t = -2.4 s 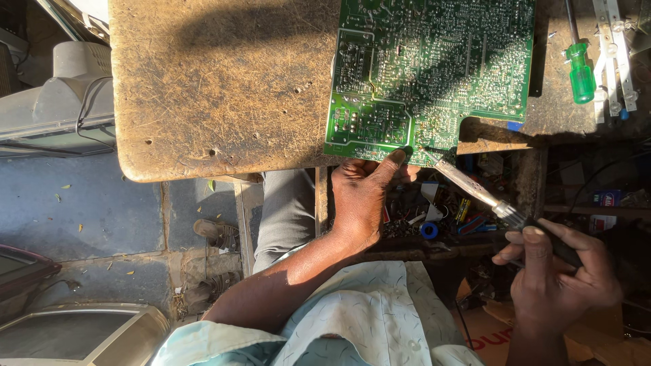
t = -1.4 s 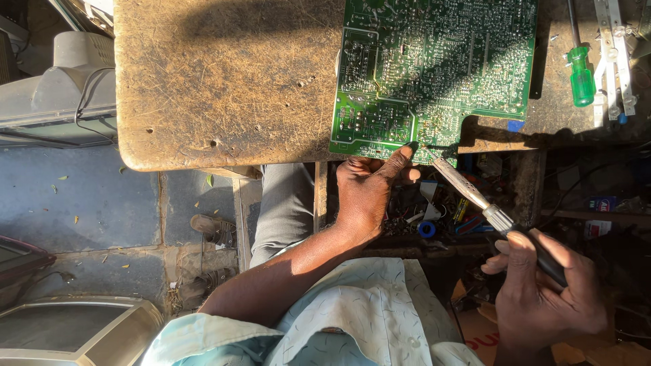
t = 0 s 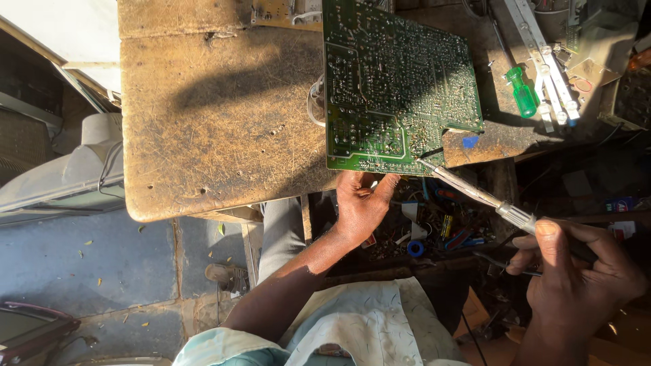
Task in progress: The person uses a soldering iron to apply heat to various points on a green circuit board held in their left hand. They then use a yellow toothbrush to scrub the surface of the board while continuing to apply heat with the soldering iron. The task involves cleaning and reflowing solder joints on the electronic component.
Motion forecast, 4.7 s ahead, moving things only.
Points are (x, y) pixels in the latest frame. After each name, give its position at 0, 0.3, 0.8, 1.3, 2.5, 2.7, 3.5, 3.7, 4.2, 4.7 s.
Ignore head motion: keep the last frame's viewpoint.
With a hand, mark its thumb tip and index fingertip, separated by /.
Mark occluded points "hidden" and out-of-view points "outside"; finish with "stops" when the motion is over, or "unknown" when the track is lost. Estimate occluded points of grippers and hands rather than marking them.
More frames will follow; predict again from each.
green circuit board: (397, 89) (401, 91) (417, 79) (422, 76) (481, 77) (486, 80) (409, 68) (388, 79) (366, 109) (362, 120)
soldering iron: (511, 212) (518, 210) (534, 203) (550, 197) (540, 198) (536, 197) (578, 164) (574, 174) (573, 194) (552, 189)
left hand: (397, 176)/(389, 160) (403, 173)/(394, 156) (411, 163)/(410, 146) (378, 125)/(415, 130) (423, 169)/(438, 134) (433, 163)/(450, 129) (438, 170)/(431, 143) (426, 169)/(420, 147) (366, 198)/(370, 189) (372, 208)/(370, 190)
right hand: (544, 222)/(539, 231) (557, 219)/(553, 221) (575, 208)/(567, 215) (588, 204)/(581, 220) (582, 207)/(577, 214) (575, 205)/(568, 213) (592, 200)/(601, 196) (600, 206)/(608, 202) (600, 241)/(594, 232) (596, 229)/(583, 226)

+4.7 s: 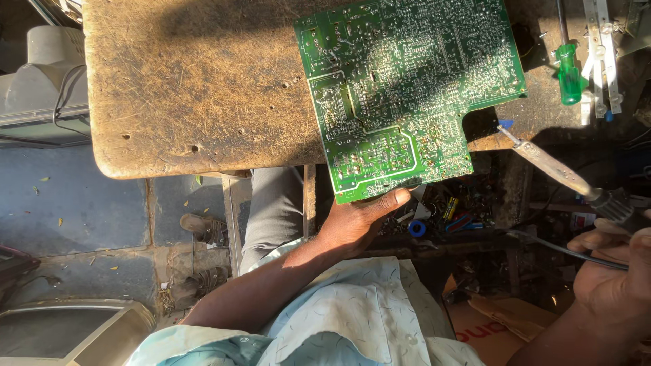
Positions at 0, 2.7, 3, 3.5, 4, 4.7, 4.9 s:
soldering iron: (596, 196) hidden outside (629, 249) (618, 268) (623, 269) (626, 269)
wooden drawer of tools: (417, 205) (431, 197) (421, 192) (426, 195) (421, 199) stops
left hand: (402, 196)/(401, 174) (404, 266)/(418, 247) (407, 269)/(407, 253) (407, 284)/(410, 272) (435, 202)/(437, 197) (427, 174)/(449, 153) (444, 179)/(464, 162)

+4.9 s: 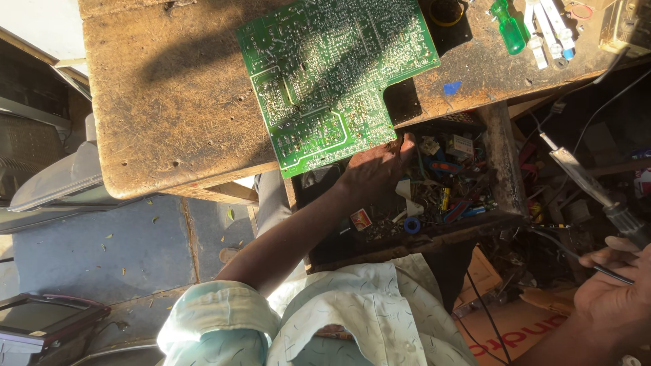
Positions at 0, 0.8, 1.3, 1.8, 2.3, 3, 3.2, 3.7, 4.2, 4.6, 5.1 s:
green circuit board: (336, 76) (336, 76) (336, 76) (319, 52) (320, 56) (314, 56) (308, 54) (310, 58) (310, 58) (327, 70) (320, 67)
soldering iron: (611, 207) (606, 196) (559, 162) (437, 120) (437, 117) (436, 118) (435, 121) (425, 129) (423, 134) (530, 113) (530, 121)
yellow toothbrush: hidden (410, 184) (278, 142) (252, 122) (255, 123) (256, 126) (256, 126) (293, 131) (320, 137) (327, 132) (331, 138)
left hand: (397, 157)/(409, 136) (405, 206)/(404, 187) (257, 195)/(252, 178) (272, 155)/(239, 128) (277, 157)/(242, 130) (278, 160)/(240, 131) (268, 162)/(242, 133) (289, 185)/(270, 133) (314, 200)/(307, 140) (321, 213)/(331, 160) (315, 189)/(321, 141)
right hand: (645, 262)/(617, 257) outside/(625, 257) (623, 213)/(594, 202) (475, 110)/(476, 120) (473, 106)/(475, 115) (468, 113)/(474, 112) (471, 119)/(477, 117) (453, 125)/(459, 128) (449, 129)/(459, 138) (572, 154)/(538, 165) (575, 161)/(545, 170)

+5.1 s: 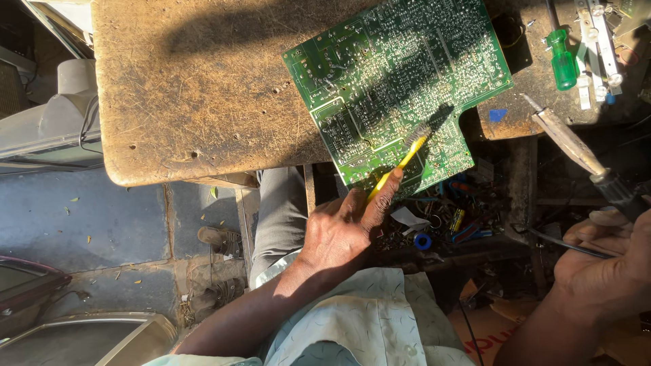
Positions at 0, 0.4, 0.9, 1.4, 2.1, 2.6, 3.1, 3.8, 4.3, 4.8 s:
green circuit board: (401, 89) (395, 73) (390, 65) (390, 65) (390, 79) (388, 72) stops
soldering iron: (600, 178) (537, 181) (506, 167) (500, 164) (554, 172) (511, 176) (507, 175) (507, 174) (504, 166) (501, 167)
yellow toothbrush: (399, 168) (357, 147) (353, 148) (377, 150) (401, 159) (346, 147) (334, 142) (331, 142) (329, 139) (355, 148)
left hand: (367, 216)/(394, 174) (335, 203)/(353, 149) (347, 202)/(338, 148) (371, 207)/(364, 148) (386, 217)/(391, 182) (354, 193)/(333, 140) (347, 189)/(318, 136) (348, 189)/(316, 137) (346, 186)/(312, 135) (353, 195)/(339, 144)
right hand: (644, 229)/(606, 230) (590, 199)/(577, 207) (553, 178)/(556, 181) (539, 174)/(547, 176) (598, 193)/(586, 199) (559, 186)/(554, 196) (554, 184)/(552, 193) (550, 181)/(559, 183) (538, 174)/(545, 173) (534, 172)/(541, 173)

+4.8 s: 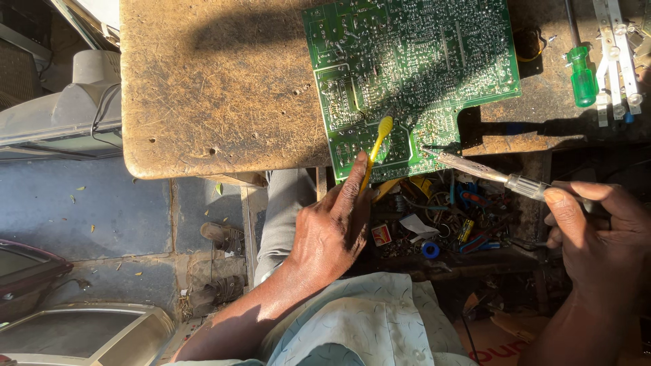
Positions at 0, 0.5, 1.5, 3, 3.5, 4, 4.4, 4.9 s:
green circuit board: (411, 79) (411, 79) (422, 105) (411, 82) (410, 82) (410, 82) (418, 109) (419, 107)
soldering iron: (518, 184) (511, 191) (577, 209) (515, 192) (514, 192) (506, 198) (617, 199) (612, 209)
yellow toothbrush: (372, 158) (404, 171) (389, 177) (340, 148) (375, 160) (403, 167) (412, 183) (435, 207)
left hand: (366, 204)/(357, 153) (384, 227)/(391, 172) (396, 230)/(369, 168) (357, 195)/(320, 145) (362, 210)/(350, 152) (384, 223)/(391, 169) (378, 232)/(393, 201) (393, 227)/(401, 185)
right hand: (552, 192)/(559, 193) (553, 199)/(558, 204) (633, 231)/(611, 251) (552, 202)/(562, 203) (549, 202)/(555, 204) (546, 206)/(549, 213) outside/(606, 271) outside/(617, 267)

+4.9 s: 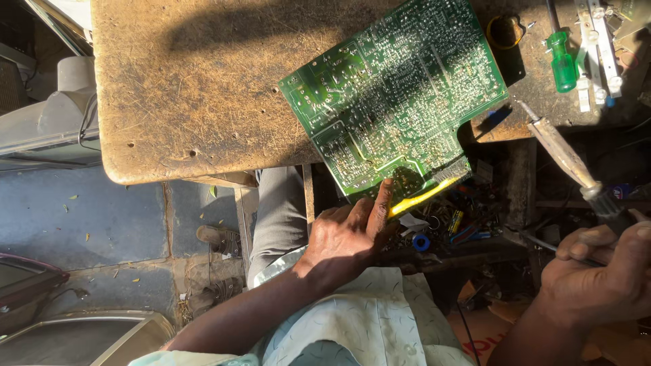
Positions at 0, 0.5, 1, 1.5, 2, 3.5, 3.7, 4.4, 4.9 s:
green circuit board: (397, 99) (384, 77) (379, 73) (380, 74) (383, 73) (391, 101) (389, 95) (384, 78) (384, 79)
soldering iron: (594, 191) (522, 189) (494, 186) (495, 180) (491, 181) (534, 201) (526, 203) (501, 191) (499, 191)
yellow toothbrush: (419, 198) (333, 143) (321, 138) (321, 137) (363, 153) (371, 167) (361, 157) (320, 138) (317, 138)
left hand: (379, 221)/(383, 178) (351, 192)/(309, 141) (349, 187)/(303, 138) (349, 186)/(302, 138) (348, 212)/(338, 151) (375, 224)/(346, 163) (362, 215)/(333, 157) (342, 196)/(297, 141) (346, 196)/(297, 140)
right hand: (641, 230)/(601, 250) (571, 208)/(562, 212) (542, 195)/(548, 197) (534, 193)/(547, 187) (528, 188)/(537, 189) (589, 213)/(578, 225) (575, 211)/(569, 224) (552, 204)/(557, 208) (546, 199)/(543, 207)

